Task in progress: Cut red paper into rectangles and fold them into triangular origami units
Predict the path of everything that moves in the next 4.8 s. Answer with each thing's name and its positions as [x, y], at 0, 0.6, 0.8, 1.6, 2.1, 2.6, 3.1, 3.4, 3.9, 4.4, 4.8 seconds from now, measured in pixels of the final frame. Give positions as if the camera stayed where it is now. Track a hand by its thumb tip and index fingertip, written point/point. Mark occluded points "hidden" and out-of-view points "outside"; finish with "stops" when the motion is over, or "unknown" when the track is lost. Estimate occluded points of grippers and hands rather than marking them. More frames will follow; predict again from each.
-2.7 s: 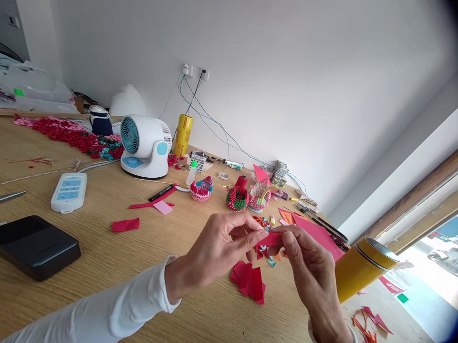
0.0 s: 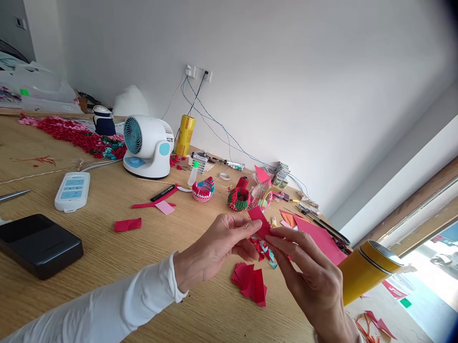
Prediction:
small red paper piece: [260, 223] [264, 224] [264, 224] [270, 221] [273, 230] [269, 244] [265, 248] [266, 249] [267, 248] [271, 253] [275, 247]
left hand: [267, 220]/[265, 237] [271, 229]/[272, 244] [274, 233]/[271, 242] [272, 232]/[271, 232] [274, 238]/[276, 237] [276, 239]/[273, 242] [272, 238]/[267, 245] [274, 244]/[268, 250] [271, 244]/[269, 244] [274, 245]/[272, 243] [275, 239]/[275, 239]
right hand: [277, 249]/[266, 240] [278, 234]/[274, 239] [277, 233]/[273, 239] [274, 236]/[273, 240] [276, 237]/[277, 231] [278, 244]/[274, 248] [282, 252]/[272, 251] [272, 243]/[267, 241] [272, 242]/[270, 240] [277, 243]/[279, 243] [278, 237]/[278, 240]

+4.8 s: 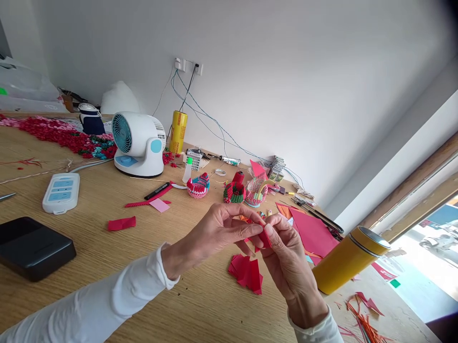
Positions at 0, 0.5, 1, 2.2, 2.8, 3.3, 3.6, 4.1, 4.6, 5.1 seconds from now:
small red paper piece: [265, 236] [263, 224] [265, 221] [254, 219] [258, 218] [262, 226] [260, 222] [258, 225] [258, 216] [258, 223]
left hand: [264, 229]/[265, 229] [259, 221]/[254, 216] [264, 227]/[258, 223] [252, 209]/[261, 225] [255, 218]/[257, 218] [265, 233]/[260, 228] [260, 224]/[259, 222] [262, 230]/[265, 233] [260, 222]/[264, 226] [265, 232]/[265, 234]
right hand: [268, 226]/[269, 230] [258, 230]/[262, 222] [262, 227]/[263, 226] [263, 229]/[265, 230] [275, 227]/[272, 214] [264, 229]/[262, 227] [271, 224]/[272, 208] [270, 226]/[272, 211] [261, 227]/[267, 212] [271, 224]/[268, 225]

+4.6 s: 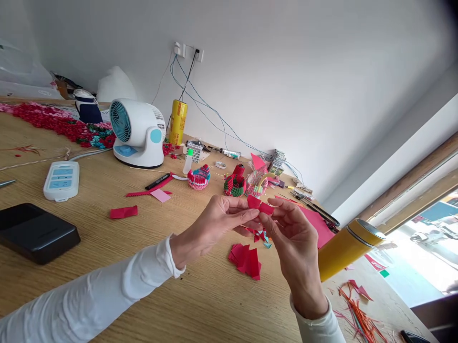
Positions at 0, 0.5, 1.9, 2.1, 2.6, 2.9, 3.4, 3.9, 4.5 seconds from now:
small red paper piece: [260, 206] [260, 213] [256, 216] [257, 222] [259, 228] [258, 227] [257, 224] [257, 223] [255, 217]
left hand: [262, 211]/[265, 216] [266, 221]/[266, 223] [261, 214]/[265, 221] [262, 215]/[263, 221] [264, 219]/[261, 225] [261, 220]/[259, 225] [261, 215]/[257, 221] [263, 217]/[258, 219] [262, 212]/[257, 215]
right hand: [263, 216]/[269, 202] [273, 213]/[269, 215] [259, 216]/[257, 208] [260, 217]/[257, 213] [262, 216]/[258, 221] [258, 217]/[257, 221] [259, 216]/[257, 221] [260, 215]/[257, 216] [264, 224]/[255, 216]

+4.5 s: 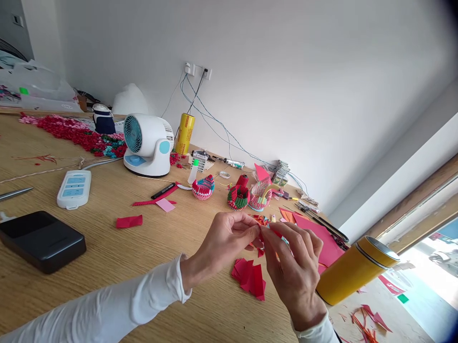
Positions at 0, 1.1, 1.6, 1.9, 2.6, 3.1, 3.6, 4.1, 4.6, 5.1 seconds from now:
small red paper piece: [260, 232] [263, 229] [261, 236] [261, 238] [265, 243] [265, 243] [262, 236] [258, 226] [261, 229] [267, 233]
right hand: [269, 239]/[261, 231] [268, 227]/[265, 223] [267, 231]/[265, 227] [267, 232]/[266, 229] [268, 231]/[266, 234] [268, 230]/[265, 234] [269, 232]/[266, 232] [267, 241]/[258, 230] [270, 228]/[274, 219] [265, 231]/[271, 218]

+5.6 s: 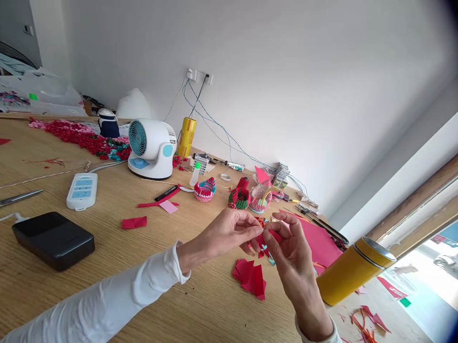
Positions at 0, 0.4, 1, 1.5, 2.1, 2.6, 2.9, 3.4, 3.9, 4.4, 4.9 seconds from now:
small red paper piece: [269, 233] [269, 230] [266, 228] [262, 234] [264, 235] [263, 234] [260, 236] [261, 226] stops
left hand: [269, 228]/[264, 237] [269, 226]/[263, 230] [269, 230]/[264, 234] [270, 230]/[267, 235] [268, 230]/[266, 234] [268, 230]/[262, 235] [267, 232]/[266, 233] [266, 227]/[266, 229] [264, 229]/[268, 226] [265, 236]/[265, 227] [266, 236]/[261, 223]
right hand: [267, 232]/[274, 218] [268, 231]/[275, 218] [266, 233]/[264, 227] [267, 235]/[266, 235] [273, 231]/[270, 221] [276, 238]/[273, 224] [268, 242]/[262, 235] [265, 233]/[262, 244] [268, 242]/[261, 234] [267, 243]/[258, 240] [262, 235]/[261, 238]

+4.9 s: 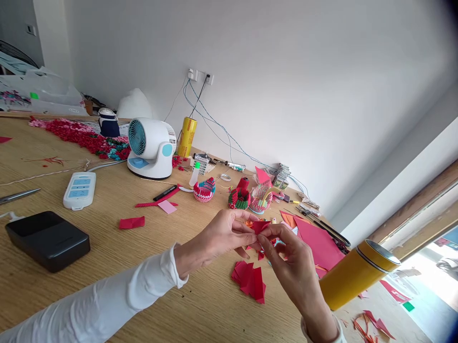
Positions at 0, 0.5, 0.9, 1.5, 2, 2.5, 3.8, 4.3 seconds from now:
small red paper piece: [260, 228] [259, 225] [260, 226] [259, 227] [260, 230] [257, 230] [259, 231] [262, 237]
left hand: [266, 238]/[261, 224] [265, 235]/[255, 221] [265, 235]/[255, 221] [267, 237]/[257, 226] [270, 239]/[262, 226] [261, 234]/[261, 234] stops
right hand: [262, 237]/[260, 240] [263, 234]/[261, 233] [262, 236]/[260, 240] [265, 234]/[269, 223] [269, 235]/[269, 220] [263, 234]/[265, 222] [263, 233]/[262, 228] [268, 233]/[266, 232]

